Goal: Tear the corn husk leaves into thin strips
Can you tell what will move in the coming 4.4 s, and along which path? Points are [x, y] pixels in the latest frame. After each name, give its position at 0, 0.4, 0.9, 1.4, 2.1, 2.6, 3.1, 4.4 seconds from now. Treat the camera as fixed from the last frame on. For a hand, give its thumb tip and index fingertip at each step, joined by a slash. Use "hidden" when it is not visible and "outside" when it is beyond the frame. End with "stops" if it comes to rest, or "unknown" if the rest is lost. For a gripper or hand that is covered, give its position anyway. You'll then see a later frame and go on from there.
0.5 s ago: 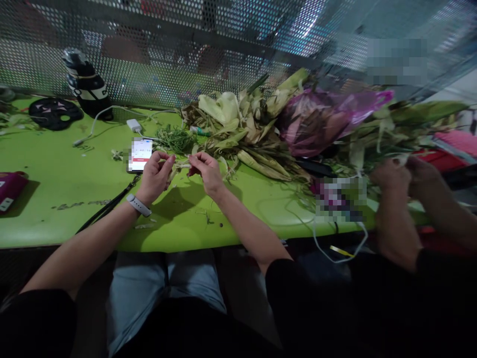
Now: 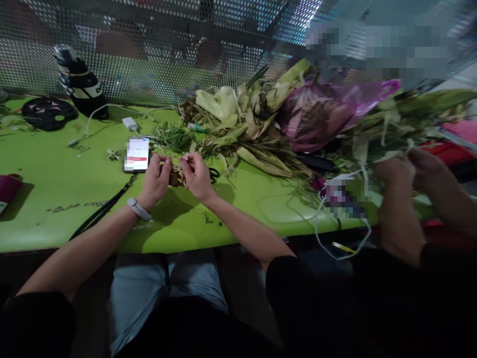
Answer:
left hand: [173, 159]/[168, 164] [173, 156]/[166, 162] [182, 166]/[182, 168] [186, 173]/[183, 172] [182, 167]/[174, 164] [178, 162]/[174, 165] [179, 163]/[172, 163] [177, 163]/[178, 161]

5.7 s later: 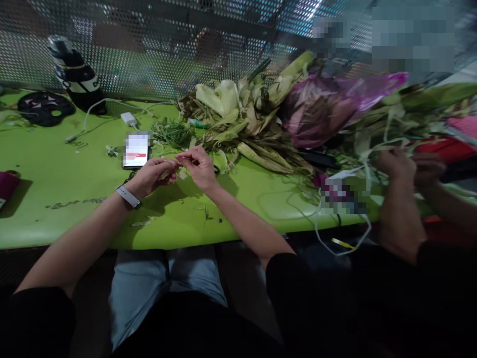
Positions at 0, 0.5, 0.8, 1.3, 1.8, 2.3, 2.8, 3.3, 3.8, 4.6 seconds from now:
small bundle of corn husk strips: [177, 168] [182, 169] [180, 163] [181, 166] [167, 151] [166, 151] [161, 150] [168, 150] [171, 151] [177, 154]
thin pale corn husk strip: hidden hidden [240, 106] [248, 115] [224, 119] [186, 151] [184, 152] [180, 155] [184, 155] [187, 156]
left hand: [177, 165]/[178, 167] [180, 169]/[180, 170] [179, 164]/[179, 168] [182, 167]/[182, 171] [172, 155]/[165, 151] [173, 157]/[163, 149] [169, 151]/[158, 147] [174, 155]/[162, 148] [176, 157]/[162, 147] [180, 158]/[169, 151]
right hand: [177, 158]/[176, 159] [179, 153]/[180, 154] [237, 111]/[235, 111] [248, 115]/[246, 114] [226, 122]/[225, 122] [191, 156]/[187, 156] [195, 160]/[185, 158] [186, 167]/[178, 164] [187, 152]/[187, 159] [187, 149]/[191, 155]

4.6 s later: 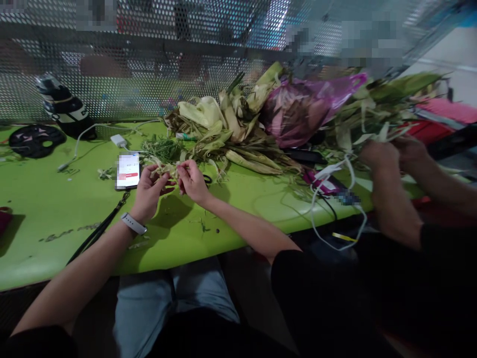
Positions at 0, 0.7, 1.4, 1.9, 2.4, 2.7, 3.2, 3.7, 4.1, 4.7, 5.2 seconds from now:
small bundle of corn husk strips: [167, 172] [164, 176] [155, 171] [153, 170] [154, 170] [151, 170] [159, 171] [163, 176] [153, 172] [168, 174] [169, 174]
thin pale corn husk strip: [177, 173] [169, 175] [166, 180] [171, 177] [175, 169] [178, 167] [171, 181] [177, 178] [195, 161] [179, 165] [176, 175]
left hand: [170, 175]/[160, 170] [167, 173]/[160, 172] [164, 171]/[153, 168] [163, 170]/[152, 169] [164, 171]/[154, 169] [161, 171]/[151, 170] [163, 171]/[160, 173] [175, 183]/[166, 175] [164, 173]/[158, 172] [169, 174]/[168, 175] [170, 174]/[170, 175]
right hand: [176, 166]/[181, 171] [168, 173]/[174, 176] [165, 177]/[172, 177] [171, 174]/[177, 176] [172, 172]/[178, 175] [172, 171]/[179, 174] [175, 176]/[181, 175] [177, 176]/[180, 176] [194, 157]/[198, 159] [182, 169]/[180, 167] [175, 176]/[175, 179]

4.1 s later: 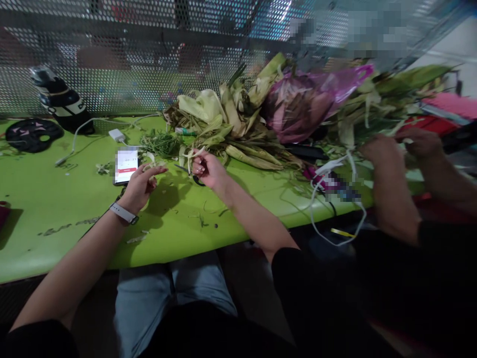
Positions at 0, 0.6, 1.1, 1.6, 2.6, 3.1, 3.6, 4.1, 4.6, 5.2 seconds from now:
small bundle of corn husk strips: [151, 167] [166, 170] [167, 169] [171, 172] [171, 175] [172, 180] stops
thin pale corn husk strip: [193, 156] [177, 160] [174, 170] hidden hidden hidden hidden hidden hidden hidden
left hand: [162, 168]/[156, 167] [167, 169]/[166, 171] [168, 169]/[168, 170] [170, 173]/[172, 174] [175, 179]/[173, 179] [176, 184]/[174, 184] [179, 186]/[178, 186] [177, 186]/[177, 185] [177, 184]/[178, 186] [175, 180]/[177, 183]
right hand: [193, 152]/[197, 154] [180, 164]/[178, 163] [173, 172]/[174, 175] [169, 178]/[173, 180] [172, 166]/[182, 179] [174, 169]/[178, 178] [169, 175]/[172, 177] [168, 176]/[172, 177] [168, 176]/[172, 178] [172, 167]/[177, 160]

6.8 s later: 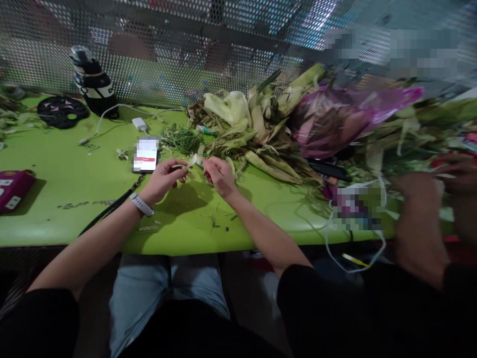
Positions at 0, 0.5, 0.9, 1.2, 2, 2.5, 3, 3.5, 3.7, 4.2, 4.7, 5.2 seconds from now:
small bundle of corn husk strips: [185, 166] [188, 172] [189, 171] [189, 173] [192, 182] [185, 165] [187, 167] [186, 168] [187, 170] [191, 178] [191, 184] [194, 186]
left hand: [189, 173]/[189, 169] [194, 177]/[192, 177] [196, 180]/[194, 174] [198, 182]/[193, 181] [198, 187]/[192, 190] [186, 163]/[187, 172] [192, 172]/[186, 174] [190, 171]/[185, 172] [189, 170]/[186, 172] [194, 177]/[188, 180] [197, 193]/[192, 194] [198, 188]/[193, 191]
right hand: [200, 161]/[205, 176] [194, 165]/[200, 178] [195, 162]/[201, 177] [193, 164]/[201, 178] [191, 170]/[197, 179] [205, 160]/[211, 175] [185, 179]/[193, 187] [185, 182]/[195, 189] [186, 181]/[195, 189] [193, 163]/[197, 178] [184, 179]/[199, 183] [189, 168]/[199, 178]

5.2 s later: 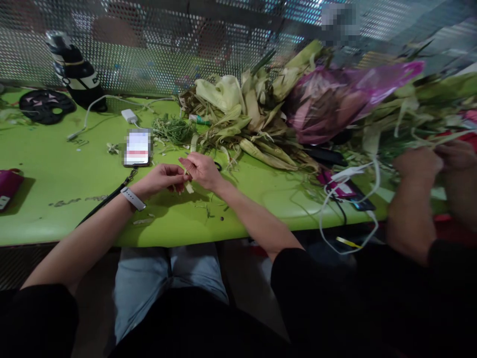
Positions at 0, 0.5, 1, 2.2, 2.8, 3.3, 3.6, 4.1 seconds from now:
small bundle of corn husk strips: [186, 178] [176, 156] [175, 158] [180, 155] [185, 167] [179, 158] [182, 160] [183, 167]
left hand: [190, 179]/[186, 183] [178, 159]/[178, 157] [178, 161]/[177, 159] [183, 168]/[183, 161] [189, 173]/[188, 173] [184, 167]/[176, 157] [187, 172]/[179, 164] [187, 174]/[184, 169]
right hand: [180, 160]/[191, 170] [169, 169]/[175, 181] [172, 179]/[178, 184] [185, 153]/[183, 146] [184, 155]/[185, 154] [186, 162]/[185, 149] [188, 154]/[190, 151] [187, 156]/[194, 155]

